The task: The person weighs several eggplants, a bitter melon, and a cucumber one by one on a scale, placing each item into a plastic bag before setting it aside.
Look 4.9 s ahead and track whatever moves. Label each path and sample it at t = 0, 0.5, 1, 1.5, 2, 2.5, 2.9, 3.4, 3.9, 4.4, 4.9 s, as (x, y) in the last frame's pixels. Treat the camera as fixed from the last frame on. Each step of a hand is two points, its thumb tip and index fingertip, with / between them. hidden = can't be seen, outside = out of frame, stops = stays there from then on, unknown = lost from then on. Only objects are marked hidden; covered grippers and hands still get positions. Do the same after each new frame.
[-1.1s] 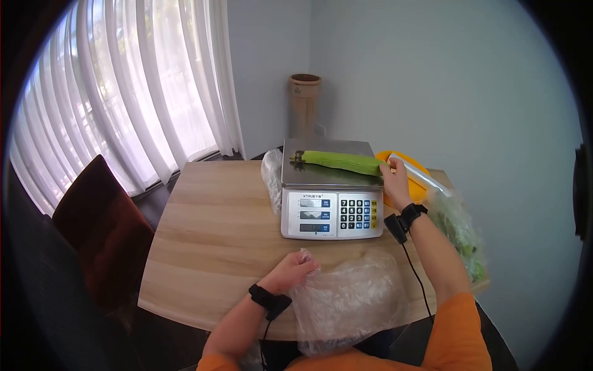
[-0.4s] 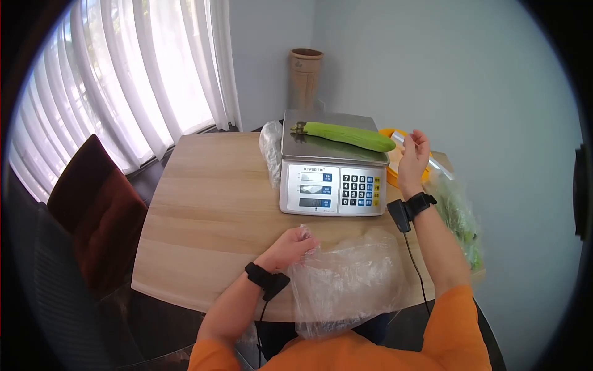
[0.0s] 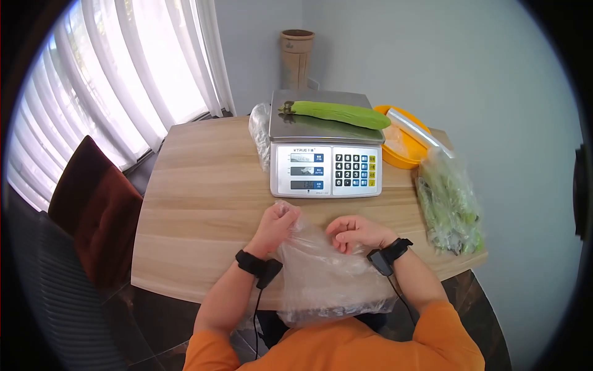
long green eggplant: (337, 113) (337, 113) (337, 113) (334, 112) (341, 134) (392, 210) (405, 236) (371, 251) (371, 240) (412, 194) (412, 191)
clear plastic bag: (329, 274) (326, 260) (326, 258) (320, 262) (294, 252) (292, 242) (291, 240) (339, 263) (384, 254) (417, 219) (427, 233)
left hand: (297, 208)/(296, 217) (284, 197)/(283, 208) (286, 200)/(285, 209) (283, 200)/(282, 209) (246, 201)/(243, 200) (357, 264)/(336, 262) (332, 252)/(326, 254) (395, 272)/(392, 271) (449, 301)/(447, 298) (371, 248)/(365, 243) (360, 274)/(364, 264)
right hand: (339, 235)/(330, 233) (354, 217)/(341, 212) (353, 207)/(345, 203) (354, 124)/(352, 104) (373, 157)/(374, 137) (422, 235)/(423, 215) (433, 255)/(434, 236) (408, 269)/(398, 253) (392, 265)/(370, 251) (400, 221)/(397, 196) (405, 219)/(401, 201)

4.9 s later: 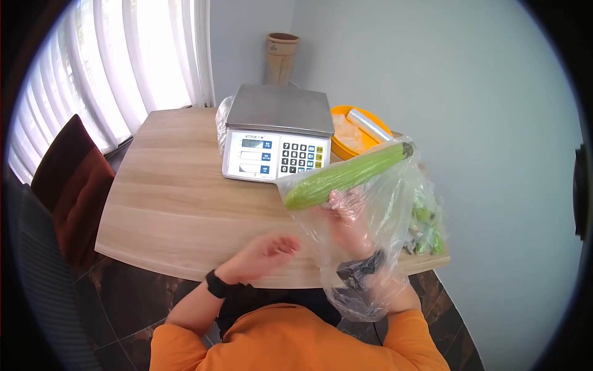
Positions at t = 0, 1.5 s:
long green eggplant: (347, 174) (259, 242)
clear plastic bag: (357, 213) (265, 254)
left hand: (288, 250)/(294, 242) (240, 262)/(238, 244)
right hand: (331, 195)/(330, 180) (321, 247)/(317, 241)

